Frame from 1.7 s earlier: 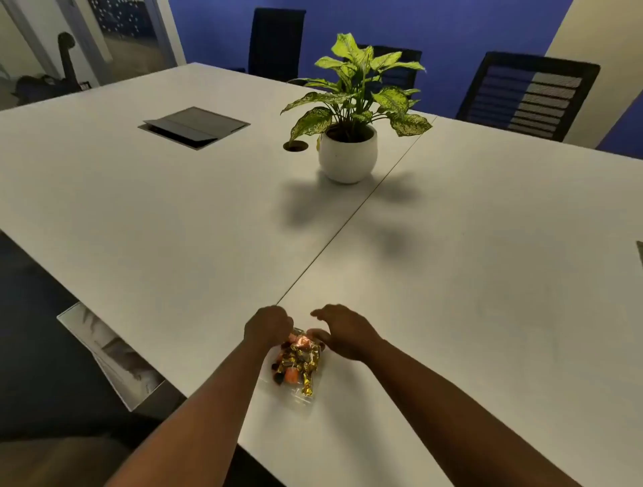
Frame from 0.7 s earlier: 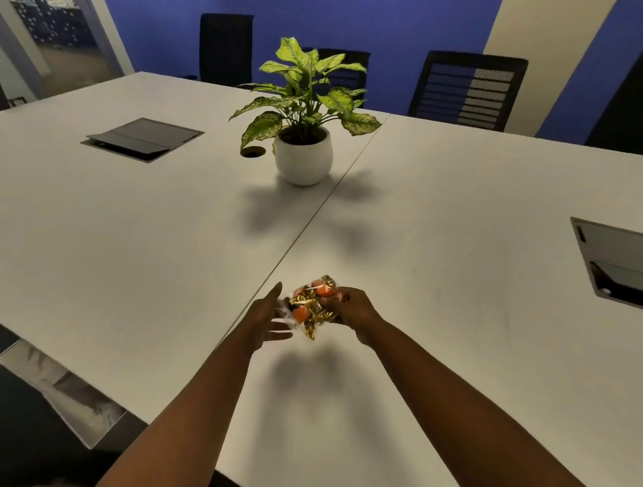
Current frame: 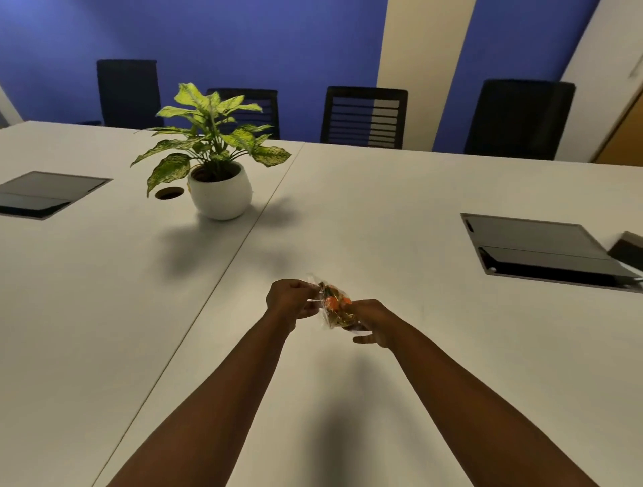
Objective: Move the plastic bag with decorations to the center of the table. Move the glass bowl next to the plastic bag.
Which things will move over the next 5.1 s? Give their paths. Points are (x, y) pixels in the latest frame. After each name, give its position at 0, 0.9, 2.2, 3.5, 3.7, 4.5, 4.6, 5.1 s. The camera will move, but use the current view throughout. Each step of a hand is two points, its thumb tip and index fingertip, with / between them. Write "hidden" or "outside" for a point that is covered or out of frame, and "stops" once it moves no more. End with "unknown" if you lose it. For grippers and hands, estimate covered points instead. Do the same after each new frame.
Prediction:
clear plastic bag: (337, 307) (365, 326) (382, 319) (424, 349) (427, 352) (405, 332) (399, 327) (391, 316)
clear glass bowl: hidden hidden hidden outside outside (466, 380) (455, 370) (433, 355)
gold, orange and black decorations: (339, 308) (366, 334) (383, 326) (421, 359) (424, 361) (401, 340) (397, 336) (388, 323)
left hand: (317, 292)/(318, 292) (366, 303)/(363, 304) (366, 301)/(371, 306) (410, 325)/(413, 328) (413, 328)/(415, 331) (390, 308)/(390, 313) (385, 304)/(384, 309) (377, 295)/(375, 299)
right hand: (339, 307)/(340, 315) (360, 305)/(363, 306) (400, 300)/(393, 303) (536, 463)/(505, 437) (529, 460)/(510, 445) (488, 380)/(479, 381) (478, 375)/(471, 374) (450, 365)/(448, 367)

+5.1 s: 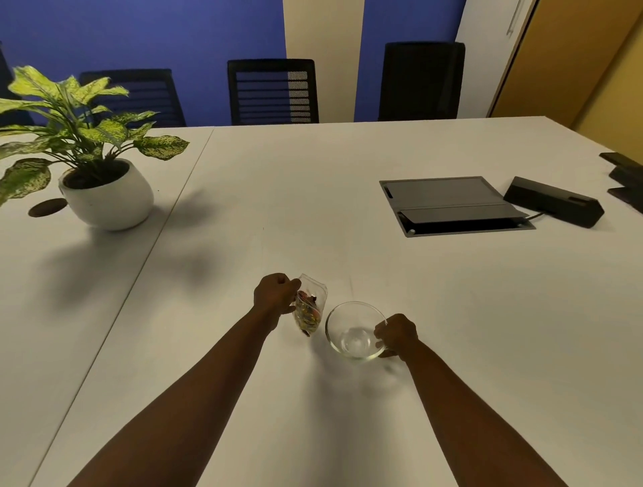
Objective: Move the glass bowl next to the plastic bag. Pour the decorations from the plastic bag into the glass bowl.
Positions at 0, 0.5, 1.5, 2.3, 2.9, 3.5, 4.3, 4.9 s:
clear plastic bag: (309, 303) (340, 273) (368, 308) (362, 309) (361, 309) (359, 309) (358, 304) (362, 298)
gold, orange and black decorations: (307, 311) (344, 279) (368, 310) (361, 327) (358, 331) (359, 332) (358, 334) (354, 339)
left hand: (293, 284)/(290, 290) (318, 253)/(316, 257) (341, 317)/(350, 305) (341, 313)/(341, 311) (342, 312)/(341, 310) (340, 319)/(341, 314) (341, 318)/(341, 314) (343, 313)/(346, 310)
right hand: (376, 335)/(375, 338) (359, 268)/(346, 281) (376, 310)/(374, 290) (375, 309)/(368, 298) (374, 300)/(369, 291) (380, 298)/(374, 290) (370, 292)/(366, 282) (367, 282)/(365, 272)

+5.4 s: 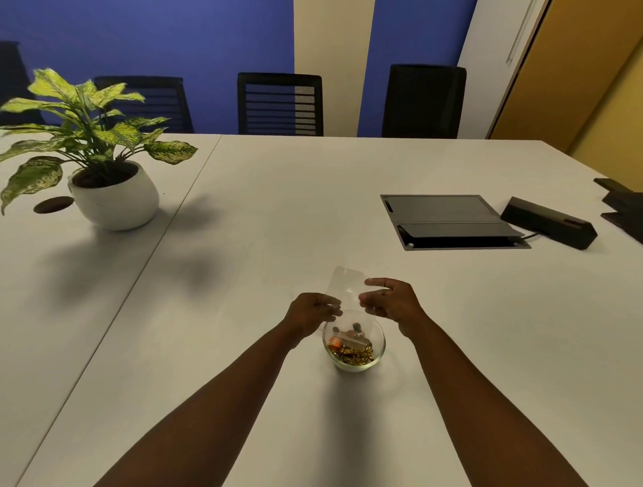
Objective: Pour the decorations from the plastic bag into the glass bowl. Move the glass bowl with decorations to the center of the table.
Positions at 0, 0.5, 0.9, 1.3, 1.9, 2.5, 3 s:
clear plastic bag: (348, 301) (294, 319) (287, 349) (285, 353) (285, 353) (285, 353) hidden
clear glass bowl: (354, 342) (354, 342) (353, 341) (352, 340) (313, 283) (300, 243) (293, 216)
gold, orange and black decorations: (352, 348) (352, 348) (350, 345) (350, 344) (312, 287) (299, 249) (292, 221)
left hand: (336, 307)/(338, 305) (279, 327)/(286, 328) (271, 358)/(271, 361) (258, 339)/(249, 335) (286, 275)/(298, 284) (283, 248)/(287, 251) (277, 220)/(281, 224)
right hand: (360, 301)/(364, 285) (363, 310)/(370, 303) (373, 337)/(377, 340) (375, 344)/(375, 341) (341, 283)/(340, 290) (323, 242)/(322, 252) (313, 218)/(310, 225)

